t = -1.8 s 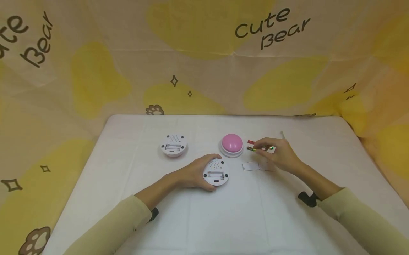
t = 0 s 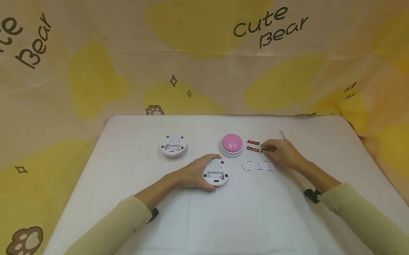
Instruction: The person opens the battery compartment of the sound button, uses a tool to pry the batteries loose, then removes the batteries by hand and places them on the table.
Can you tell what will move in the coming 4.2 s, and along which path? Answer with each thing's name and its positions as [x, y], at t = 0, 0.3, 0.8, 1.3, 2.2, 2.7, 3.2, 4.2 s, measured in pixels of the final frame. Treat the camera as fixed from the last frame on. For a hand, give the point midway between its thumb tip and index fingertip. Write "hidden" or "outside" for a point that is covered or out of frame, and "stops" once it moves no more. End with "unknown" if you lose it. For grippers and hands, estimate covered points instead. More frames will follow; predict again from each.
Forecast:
white round sound button: [216, 172] [216, 173] [218, 173] [215, 157] [214, 149] [208, 148] stops
left hand: [216, 173] [216, 173] [217, 171] [215, 154] [213, 145] [210, 143] [217, 144] [236, 145]
right hand: [261, 152] [263, 151] [271, 146] [267, 144] [251, 142] [249, 141] [254, 138] [254, 138]

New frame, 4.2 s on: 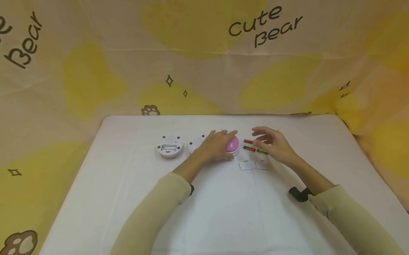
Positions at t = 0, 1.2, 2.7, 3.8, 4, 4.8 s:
pink-topped sound button: [231, 145] [235, 139] [228, 157] [230, 168] [229, 170] [224, 173]
white battery cover: hidden hidden [224, 151] [225, 163] [226, 162] [223, 165]
left hand: [233, 145] [235, 135] [230, 156] [232, 170] [230, 172] [225, 175]
right hand: [250, 137] [249, 141] [237, 156] [234, 162] [232, 164] [224, 168]

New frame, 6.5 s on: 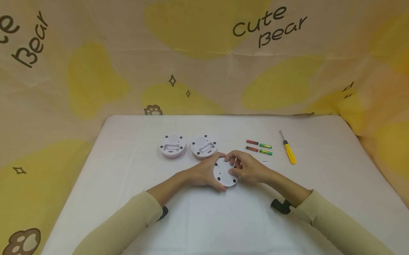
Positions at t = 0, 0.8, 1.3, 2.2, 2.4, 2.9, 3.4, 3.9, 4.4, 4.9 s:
white battery cover: [224, 164] [225, 164] [225, 165] [227, 165] [230, 163] [255, 161] [277, 164] [282, 167] stops
right hand: [224, 168] [225, 168] [226, 167] [230, 163] [233, 161] [257, 159] [279, 161] [282, 163] [282, 166] [282, 167]

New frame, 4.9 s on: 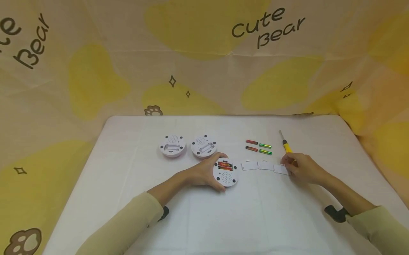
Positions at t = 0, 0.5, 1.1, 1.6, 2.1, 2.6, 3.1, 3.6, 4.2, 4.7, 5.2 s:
yellow-handled screwdriver: [287, 147] [287, 147] [287, 147] [287, 148] [288, 145] [287, 141] [275, 144] [266, 150] [258, 159] [255, 163] [252, 162]
right hand: [281, 167] [283, 153] [284, 141] [284, 145] [286, 144] [283, 140] [269, 145] [259, 152] [253, 162] [250, 166] [248, 166]

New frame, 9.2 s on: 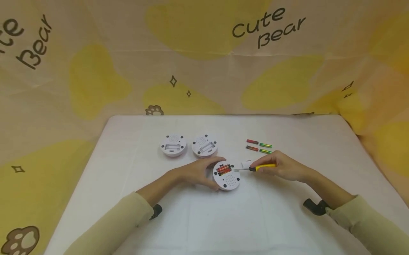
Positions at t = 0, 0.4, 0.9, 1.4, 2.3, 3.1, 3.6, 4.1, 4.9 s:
left hand: [220, 174] [217, 174] [220, 176] [222, 180] [225, 179] [231, 181] [231, 180] [229, 177] [228, 177]

